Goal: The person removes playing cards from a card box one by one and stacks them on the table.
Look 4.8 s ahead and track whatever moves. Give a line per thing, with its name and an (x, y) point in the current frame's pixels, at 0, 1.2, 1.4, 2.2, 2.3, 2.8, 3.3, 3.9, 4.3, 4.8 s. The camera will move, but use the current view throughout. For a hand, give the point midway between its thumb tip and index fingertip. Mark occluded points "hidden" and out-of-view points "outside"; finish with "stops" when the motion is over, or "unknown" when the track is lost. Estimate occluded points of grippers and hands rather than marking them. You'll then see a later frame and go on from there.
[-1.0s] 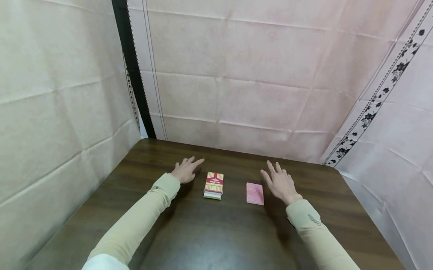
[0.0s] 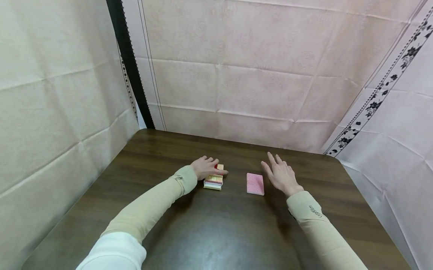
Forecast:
red and yellow card box: (214, 178) (220, 169) (221, 169) (219, 168) stops
pink playing card: hidden hidden hidden hidden hidden (222, 173) (253, 171) (252, 177) stops
left hand: (216, 172) (214, 167) (214, 168) (214, 169) (212, 169) (209, 168) stops
right hand: (264, 157) (254, 159) (240, 164) (221, 175) (221, 175) (222, 178) (249, 177) (252, 182) (252, 181) (230, 168)

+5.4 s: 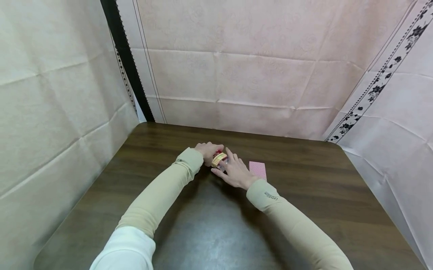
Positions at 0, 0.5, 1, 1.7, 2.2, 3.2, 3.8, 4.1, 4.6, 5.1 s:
pink playing card: hidden (222, 164) (228, 163) (255, 164) (253, 166) (258, 170) stops
right hand: (213, 167) (218, 167) (229, 167) (254, 168) (252, 170) (226, 164) (221, 171) (222, 170) (219, 169) (223, 169)

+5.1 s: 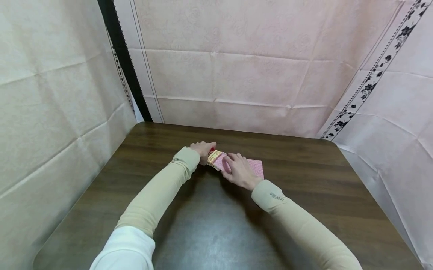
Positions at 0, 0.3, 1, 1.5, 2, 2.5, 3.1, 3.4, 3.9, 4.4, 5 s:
pink playing card: (222, 163) (225, 163) (253, 163) (251, 164) (250, 163) (252, 165) (255, 167) (255, 167) (255, 167) (255, 167) hidden
pink playing card: hidden hidden hidden hidden hidden hidden hidden hidden (220, 160) (221, 161) (242, 156)
right hand: (222, 167) (226, 167) (251, 167) (250, 167) (249, 167) (233, 159) (219, 165) (219, 166) (218, 162) (220, 164) (241, 159)

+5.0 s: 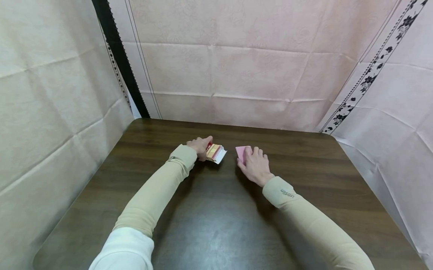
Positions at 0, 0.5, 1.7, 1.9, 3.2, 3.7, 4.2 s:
pink playing card: (242, 153) (250, 155) (255, 163) (255, 163) (255, 163) hidden hidden
pink playing card: hidden hidden hidden hidden (221, 161) (234, 154) (250, 158)
right hand: (241, 156) (249, 159) (220, 158) (213, 162) (220, 164) (235, 157) (251, 162)

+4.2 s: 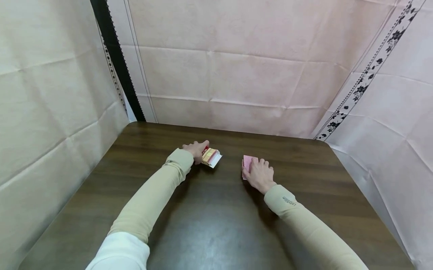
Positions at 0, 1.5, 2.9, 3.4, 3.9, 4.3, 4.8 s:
pink playing card: hidden hidden (218, 162) (223, 163) (247, 161) stops
right hand: (248, 166) (231, 159) (215, 167) (224, 167) (246, 165) stops

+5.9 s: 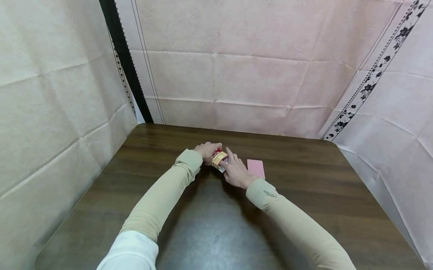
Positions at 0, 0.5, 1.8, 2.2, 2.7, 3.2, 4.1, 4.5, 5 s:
pink playing card: hidden (223, 163) (252, 163) (250, 164) (253, 166) (256, 168) (256, 168) hidden hidden
pink playing card: hidden hidden hidden hidden hidden hidden (222, 163) (241, 160) (252, 163)
left hand: (213, 157) (209, 157) (206, 156) (205, 156) (208, 157) (210, 158) (208, 157) (204, 157) (203, 156)
right hand: (221, 168) (221, 166) (252, 166) (250, 167) (233, 163) (221, 168) (222, 167) (242, 166) (253, 165)

